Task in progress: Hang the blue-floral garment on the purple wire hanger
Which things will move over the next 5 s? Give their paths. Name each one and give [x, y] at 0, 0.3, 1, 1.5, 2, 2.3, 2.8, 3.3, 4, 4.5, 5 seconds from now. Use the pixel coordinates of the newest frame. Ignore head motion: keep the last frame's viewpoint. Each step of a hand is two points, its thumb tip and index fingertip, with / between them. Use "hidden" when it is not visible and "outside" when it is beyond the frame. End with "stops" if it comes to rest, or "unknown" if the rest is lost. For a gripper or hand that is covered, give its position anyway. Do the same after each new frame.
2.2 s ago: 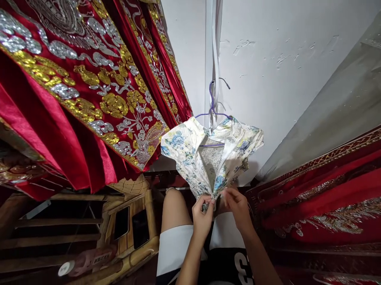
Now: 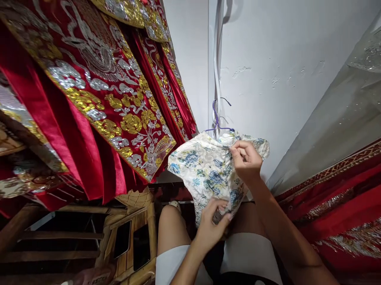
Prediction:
blue-floral white garment: [214, 173] [221, 176] [218, 170] [230, 189] [217, 225] [223, 228] [218, 189] [220, 189] [234, 173] [230, 172] [200, 229]
purple wire hanger: [217, 128] [217, 128] [217, 128] [217, 128] [217, 128] [217, 128] [217, 128] [231, 138] [218, 132] [218, 134] [176, 159]
left hand: [229, 211]/[229, 206] [222, 149]/[223, 148] [162, 157]/[166, 158] [197, 187]/[199, 189] [216, 205]/[220, 198] [217, 217]/[216, 227] [187, 181]/[179, 192] [192, 141]/[195, 138] [187, 134]/[190, 136] [185, 142]/[190, 142] [184, 140]/[184, 157]
right hand: [231, 150]/[231, 151] [230, 153]/[228, 154] [220, 190]/[218, 194] [253, 200]/[249, 202] [214, 218]/[212, 215] [230, 205]/[223, 206] [240, 158]/[238, 161] [248, 165]/[236, 155] unknown

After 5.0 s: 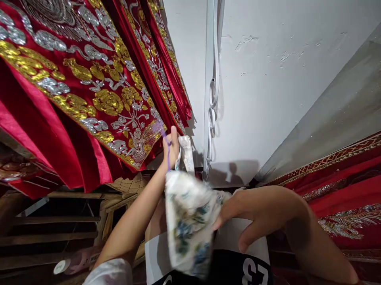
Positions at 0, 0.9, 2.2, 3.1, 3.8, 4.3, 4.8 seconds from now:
blue-floral white garment: [190, 218] [201, 155] [203, 166] [213, 158] [214, 162] [221, 163] [211, 159]
purple wire hanger: [167, 146] [223, 107] [220, 121] stops
right hand: [235, 241]/[219, 216] [246, 140]/[255, 120] [224, 185]/[223, 199] [227, 168]/[222, 180] [230, 136]/[223, 146] [228, 149]/[223, 161] [225, 181]/[225, 191]

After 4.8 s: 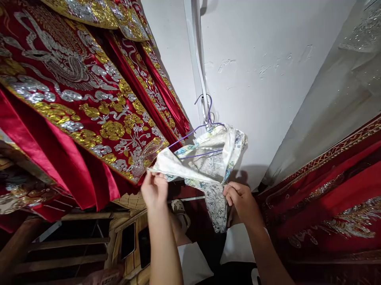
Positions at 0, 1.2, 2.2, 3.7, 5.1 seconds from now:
blue-floral white garment: [210, 168] [219, 222] [214, 185] [220, 174] hidden
left hand: [152, 166]/[153, 172] [207, 207]/[214, 201] [179, 177]/[178, 177] [176, 145]/[177, 146] unknown

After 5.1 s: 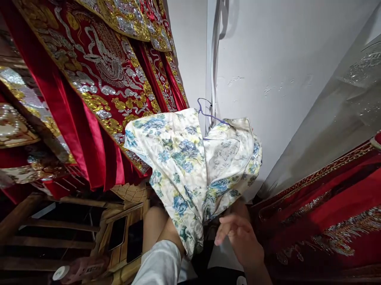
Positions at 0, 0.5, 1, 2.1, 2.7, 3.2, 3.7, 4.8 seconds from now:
blue-floral white garment: hidden [204, 184] [205, 180] [208, 170] [212, 172] [213, 165] [213, 178] [207, 192]
right hand: [240, 229]/[221, 222] [230, 208]/[222, 214] [216, 202]/[213, 209] [214, 175]/[213, 184] [215, 150]/[213, 158] [214, 163]/[221, 171] [222, 191]/[224, 200] [222, 161]/[216, 149]

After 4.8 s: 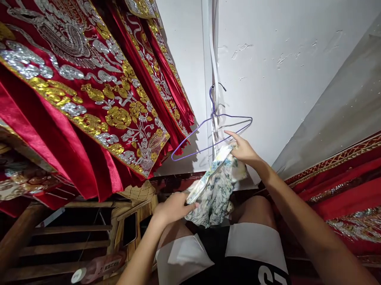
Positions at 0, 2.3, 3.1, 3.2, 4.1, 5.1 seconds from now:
blue-floral white garment: [215, 186] [233, 153] [195, 172] [205, 162] [206, 166] [209, 171]
purple wire hanger: [213, 128] hidden [222, 128] [234, 113] [223, 123] [223, 123]
right hand: [230, 152]/[222, 139] [297, 109]/[256, 115] [244, 154]/[247, 137] [252, 144]/[255, 133] [240, 164]/[240, 144] [233, 201]/[232, 205]

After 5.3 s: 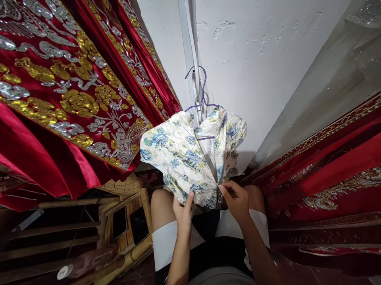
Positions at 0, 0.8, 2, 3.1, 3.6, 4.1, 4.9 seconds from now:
blue-floral white garment: [194, 158] [200, 153] [203, 150] [199, 156] [204, 158] [197, 148] [219, 168]
left hand: [191, 192]/[183, 188] [215, 192]/[214, 189] [211, 195]/[210, 197] [204, 171]/[209, 168] [197, 124]/[199, 129] [144, 139]/[147, 141] [193, 175]/[197, 178]
right hand: [221, 187]/[219, 190] [219, 186]/[217, 190] [212, 163]/[211, 166] [214, 118]/[212, 122] [202, 141]/[202, 145] [201, 162]/[202, 168] [237, 172]/[238, 181]

